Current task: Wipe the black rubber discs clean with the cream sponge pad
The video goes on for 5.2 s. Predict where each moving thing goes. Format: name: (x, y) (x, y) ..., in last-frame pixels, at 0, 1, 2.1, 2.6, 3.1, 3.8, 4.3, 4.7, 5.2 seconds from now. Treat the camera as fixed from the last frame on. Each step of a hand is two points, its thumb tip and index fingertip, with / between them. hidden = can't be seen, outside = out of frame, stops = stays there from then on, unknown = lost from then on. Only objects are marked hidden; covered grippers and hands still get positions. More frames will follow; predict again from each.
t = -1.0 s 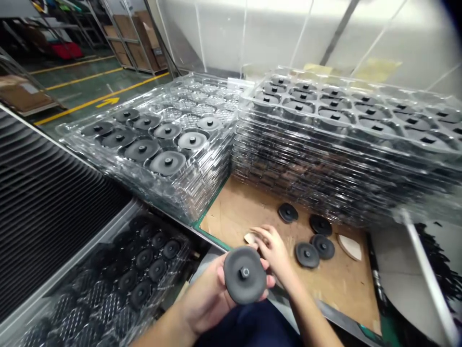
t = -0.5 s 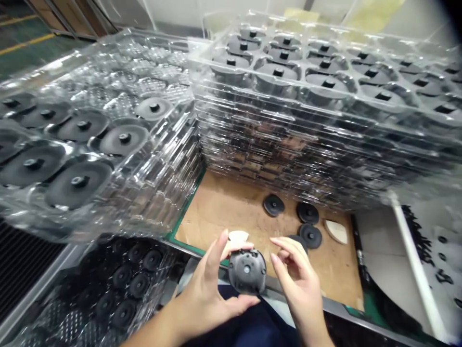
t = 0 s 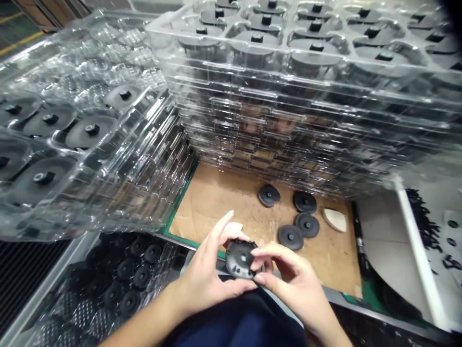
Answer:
black rubber disc: (242, 259) (266, 283) (25, 146) hidden hidden hidden hidden hidden hidden
black rubber disc: hidden hidden hidden hidden hidden outside (344, 293) (239, 261) (206, 225)
left hand: (248, 283)/(230, 212) (275, 323)/(261, 221) unknown
right hand: (251, 277)/(249, 258) (278, 301)/(283, 295) (223, 207)/(218, 211) unknown

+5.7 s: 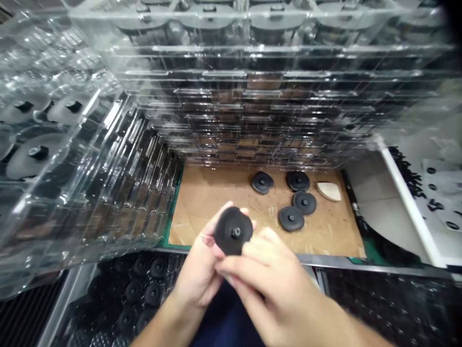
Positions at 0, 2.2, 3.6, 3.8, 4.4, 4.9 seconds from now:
black rubber disc: (234, 231) (238, 286) (243, 265) (248, 266) (255, 272) (239, 253)
cream wedge-shaped sponge pad: hidden hidden (247, 251) (262, 218) (260, 259) (255, 293)
left hand: (236, 235)/(227, 202) (231, 256)/(245, 227) (249, 262)/(252, 224) (237, 276)/(251, 231) (245, 283)/(266, 244) (232, 289)/(229, 226)
right hand: (230, 270)/(211, 269) (244, 245)/(216, 250) (272, 244)/(242, 246) (267, 219)/(249, 212) (278, 260)/(246, 270) (268, 297)/(249, 283)

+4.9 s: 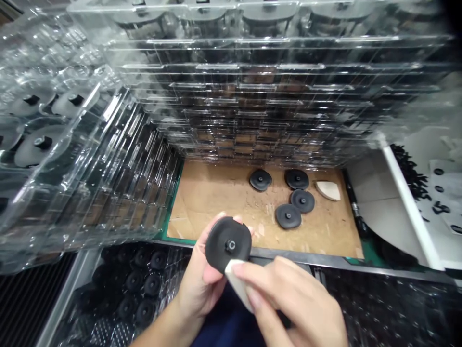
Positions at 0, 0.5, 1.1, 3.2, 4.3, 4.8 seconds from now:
black rubber disc: (229, 245) (239, 249) (236, 251) (227, 244) (240, 252) (232, 261)
cream wedge-shaped sponge pad: (240, 281) (285, 238) (258, 271) (258, 220) (266, 264) (246, 227)
left hand: (219, 277)/(222, 219) (229, 277)/(228, 221) (227, 270)/(238, 221) (214, 262)/(229, 213) (229, 279)/(237, 223) (210, 268)/(243, 238)
right hand: (253, 287)/(236, 273) (287, 246)/(274, 224) (263, 268)/(242, 261) (262, 217)/(249, 209) (273, 266)/(252, 253) (251, 224)/(239, 219)

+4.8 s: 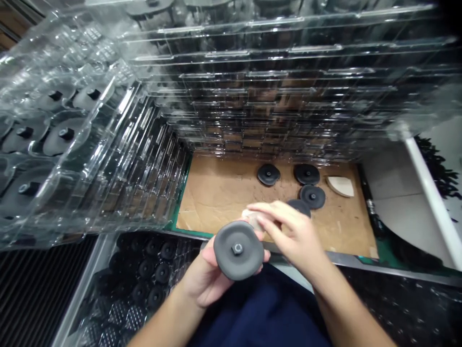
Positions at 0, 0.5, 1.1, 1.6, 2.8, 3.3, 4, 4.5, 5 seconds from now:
black rubber disc: (238, 250) (242, 255) (228, 225) (244, 226) (243, 214) (247, 219) (243, 222) (262, 234) hidden
cream wedge-shaped sponge pad: (253, 220) (229, 229) (261, 245) (281, 223) (279, 256) (244, 230) (241, 232) (289, 237) (224, 228)
left hand: (217, 254)/(250, 229) (230, 247)/(250, 225) (213, 225)/(226, 207) (235, 232)/(238, 205) (235, 218)/(236, 195) (253, 232)/(241, 200) (253, 230)/(246, 203) (266, 249)/(261, 208) unknown
right hand: (257, 216)/(246, 212) (262, 228)/(240, 227) (261, 239)/(252, 234) (278, 232)/(268, 216) (283, 247)/(271, 241) (264, 236)/(245, 231) (253, 229)/(235, 215) (288, 239)/(268, 227) (256, 222)/(232, 221)

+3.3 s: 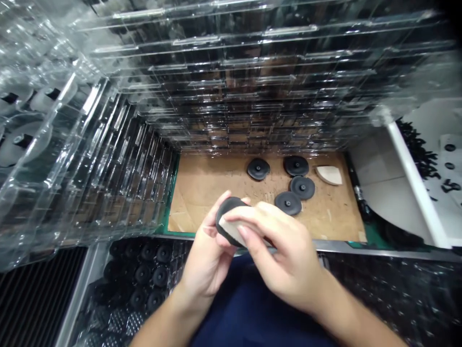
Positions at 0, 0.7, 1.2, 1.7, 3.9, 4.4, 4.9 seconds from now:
black rubber disc: (234, 218) (230, 221) (249, 233) hidden (157, 334) (145, 345) (145, 345)
cream wedge-shaped sponge pad: (232, 229) (229, 232) (278, 233) (211, 229) (239, 198) stops
left hand: (240, 232)/(228, 199) (240, 230)/(234, 202) (251, 249)/(248, 205) unknown
right hand: (250, 235)/(230, 232) (237, 229)/(219, 216) (275, 236)/(254, 225) (241, 221)/(217, 222) unknown

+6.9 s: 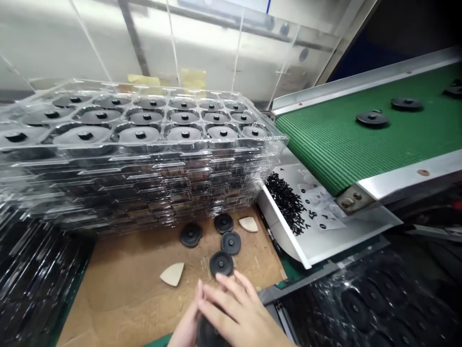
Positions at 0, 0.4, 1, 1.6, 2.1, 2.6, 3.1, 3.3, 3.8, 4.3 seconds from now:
black rubber disc: (211, 330) (181, 315) outside (117, 346) outside outside (126, 343) (123, 340) (132, 344) (140, 341)
cream wedge-shaped sponge pad: (173, 275) (173, 275) (176, 278) outside outside outside (186, 341) (184, 336) outside outside
left hand: (204, 281)/(233, 288) (177, 295)/(193, 277) outside/(104, 332) outside/(128, 315) outside/(145, 320) outside/(162, 329) outside/(132, 313) outside/(133, 309) outside/(142, 308) outside/(138, 305)
right hand: (213, 334)/(198, 302) outside/(188, 288) (177, 289)/(176, 270) outside outside outside (182, 340)/(176, 336) (186, 331)/(181, 326) outside outside

